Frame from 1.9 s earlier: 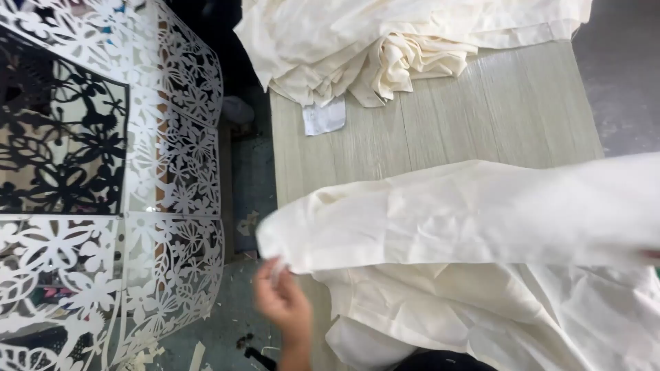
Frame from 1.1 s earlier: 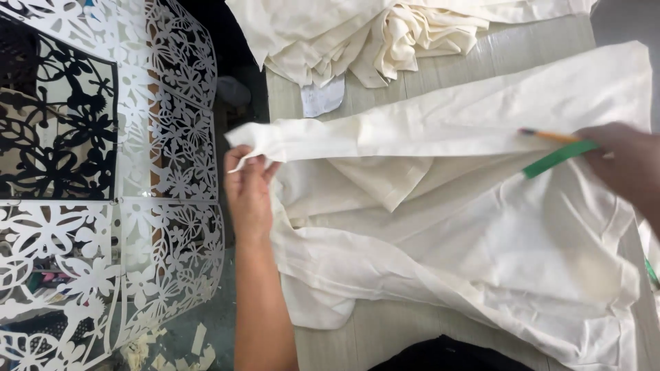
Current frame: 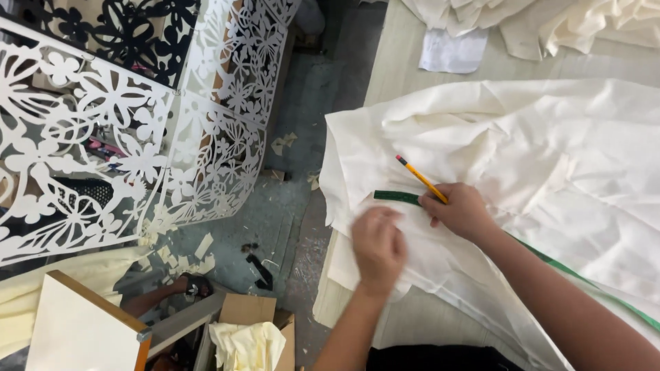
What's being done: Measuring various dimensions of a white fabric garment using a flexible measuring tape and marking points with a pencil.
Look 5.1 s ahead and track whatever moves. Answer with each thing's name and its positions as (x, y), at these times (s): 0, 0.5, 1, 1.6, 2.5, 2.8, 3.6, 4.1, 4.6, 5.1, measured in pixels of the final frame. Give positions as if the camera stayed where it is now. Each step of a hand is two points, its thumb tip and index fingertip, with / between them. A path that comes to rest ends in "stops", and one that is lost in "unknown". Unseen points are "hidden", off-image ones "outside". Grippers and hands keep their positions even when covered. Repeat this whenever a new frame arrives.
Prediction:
green measuring tape: (526, 247) (518, 232) (523, 237) (530, 231) (500, 237) (497, 238) (523, 248) stops
yellow pencil: (425, 181) (416, 229) (417, 231) (422, 221) (444, 199) (425, 206) (484, 253) (481, 222) (478, 217) (462, 218)
left hand: (390, 221)/(393, 212) (411, 228)/(399, 198) (410, 219)/(404, 196) (416, 223)/(403, 213) (407, 223)/(396, 201) (406, 223)/(395, 203) (407, 223)/(397, 201) (408, 229)/(409, 207) stops
right hand: (423, 201)/(426, 208) (435, 221)/(427, 214) (436, 223)/(423, 208) (440, 212)/(430, 200) (396, 201)/(396, 198) (388, 200)/(390, 200) (442, 223)/(436, 213) (435, 209)/(435, 204) stops

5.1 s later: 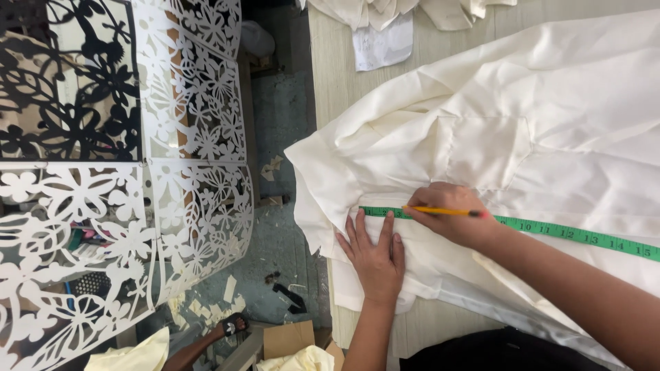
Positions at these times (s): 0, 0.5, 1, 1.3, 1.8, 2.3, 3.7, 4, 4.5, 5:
green measuring tape: (521, 225) (585, 240) (554, 232) (546, 225) (580, 228) (599, 231) (638, 241) (624, 233) (598, 230) (580, 230)
yellow pencil: (445, 211) (554, 262) (603, 270) (608, 266) (536, 230) (532, 224) outside outside outside outside
left hand: (396, 233)/(391, 212) (407, 233)/(402, 214) (475, 249)/(444, 211) (474, 249)/(442, 211) (475, 252)/(453, 216) (474, 253)/(455, 218) (447, 248)/(435, 216) (449, 249)/(438, 217) (445, 249)/(436, 217) (455, 253)/(442, 219)
right hand: (413, 209)/(418, 207) (504, 231)/(496, 223) (550, 234)/(545, 229) (555, 224)/(554, 223) (481, 221)/(479, 212) (479, 216)/(476, 212) outside outside outside outside

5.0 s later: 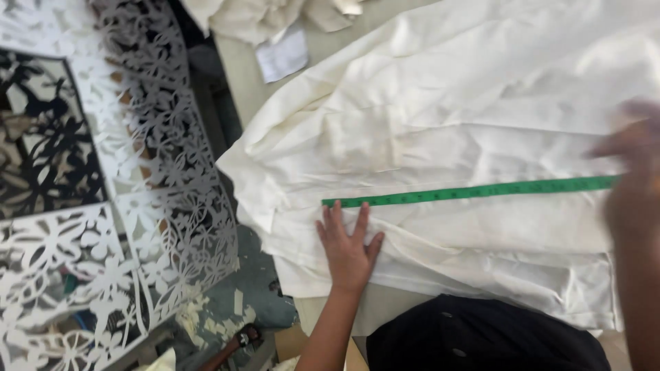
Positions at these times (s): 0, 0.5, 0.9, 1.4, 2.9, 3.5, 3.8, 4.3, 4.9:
green measuring tape: (485, 191) (466, 192) (462, 192) (471, 192) (500, 190) (498, 190) (499, 190) (492, 191) (494, 190)
yellow pencil: (568, 189) (420, 199) (416, 187) (415, 179) (407, 189) (407, 190) (406, 191) (417, 185) (403, 201)
right hand: (653, 144)/(596, 155) (374, 198)/(372, 190) (377, 199)/(377, 195) (378, 192)/(378, 191) (372, 190)/(371, 190) (372, 190)/(372, 191) (371, 190)/(372, 192) (381, 196)/(381, 193) (376, 199)/(380, 195)

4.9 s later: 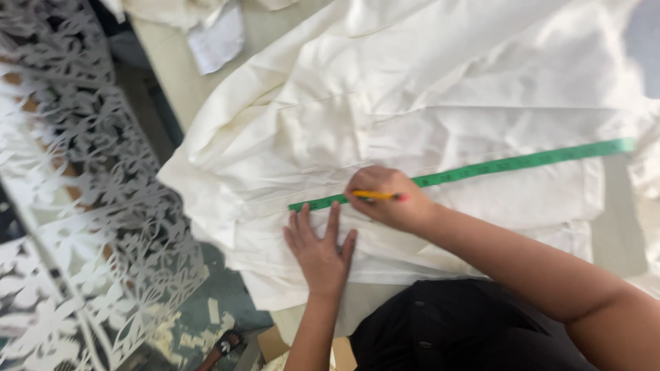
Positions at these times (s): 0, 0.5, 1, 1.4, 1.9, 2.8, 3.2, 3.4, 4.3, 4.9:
green measuring tape: (464, 171) (471, 170) (481, 166) (498, 172) (501, 172) (456, 176) (452, 178) (453, 178) (463, 177) (445, 183)
yellow pencil: (376, 195) (439, 172) (473, 166) (484, 164) (489, 168) (578, 160) (572, 165) (562, 173) outside (608, 163)
right hand: (347, 196)/(351, 191) (387, 179)/(384, 176) (416, 174)/(414, 172) (427, 172)/(422, 173) (431, 174)/(428, 174) (507, 158)/(500, 160) (504, 161)/(500, 159) (498, 165)/(503, 163) (587, 151)/(578, 149) (567, 145)/(551, 138)

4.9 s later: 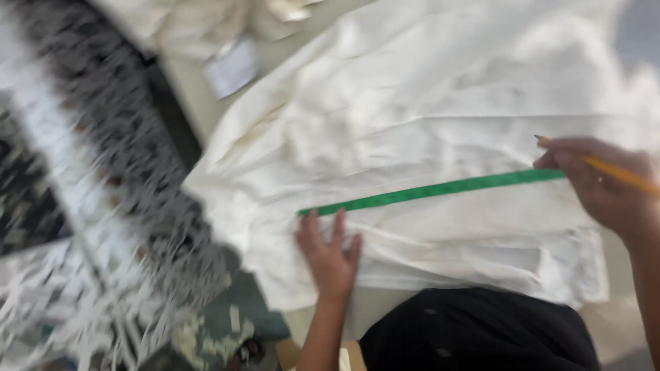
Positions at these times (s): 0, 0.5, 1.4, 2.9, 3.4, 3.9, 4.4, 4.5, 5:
white shirt: (412, 149) (412, 149) (415, 152) (407, 159) (416, 159) (426, 191) (423, 168) (407, 162) (407, 162)
green measuring tape: (443, 189) (395, 189) (500, 164) hidden (563, 280) (541, 252) (512, 217) (450, 212) (446, 196)
yellow pencil: (603, 167) (427, 217) (551, 170) hidden (620, 311) (596, 261) (566, 196) (499, 231) (472, 215)
left hand: (358, 234)/(342, 212) (244, 240)/(239, 220) (273, 226)/(274, 214) (244, 240)/(233, 224) (290, 277)/(290, 263) (233, 295)/(237, 279) (350, 248)/(332, 228) (355, 246)/(328, 218) (253, 255)/(243, 245)
right hand: (561, 150)/(546, 144) (396, 194)/(393, 186) (521, 166)/(516, 141) unknown

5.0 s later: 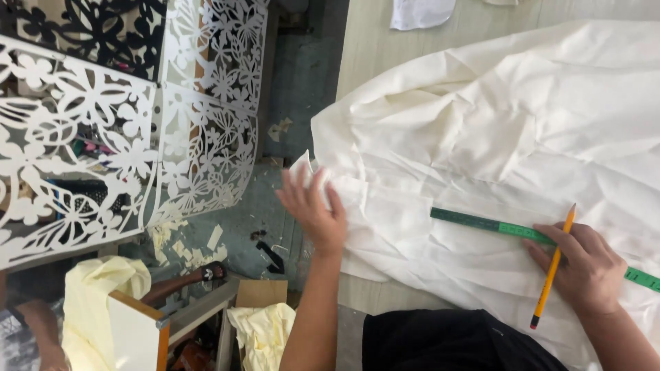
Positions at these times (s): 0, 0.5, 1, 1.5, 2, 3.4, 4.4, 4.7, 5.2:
white shirt: (505, 175) (509, 178) (517, 155) (497, 172) (512, 181) (512, 181) (523, 179) (522, 172) (532, 150)
green measuring tape: (536, 235) (534, 236) (548, 248) (563, 248) (503, 236) (525, 236) (532, 214) (556, 179) hidden
yellow pencil: (554, 266) (547, 260) (565, 278) (607, 290) (528, 273) (535, 256) (564, 257) outside hidden
left hand: (332, 185)/(329, 171) (357, 200)/(345, 185) (382, 144)/(367, 113) (333, 179)/(306, 163) (427, 225)/(429, 210) (429, 227)/(431, 212) (353, 180)/(331, 154) (288, 134)/(280, 123) (427, 192)/(431, 149)
right hand: (528, 239)/(543, 228) (523, 234)/(534, 224) (544, 253)/(557, 242) (575, 265)/(593, 245) (510, 240)/(516, 239) (511, 233)/(522, 218) (541, 220)/(544, 214) (590, 178)/(594, 171) unknown

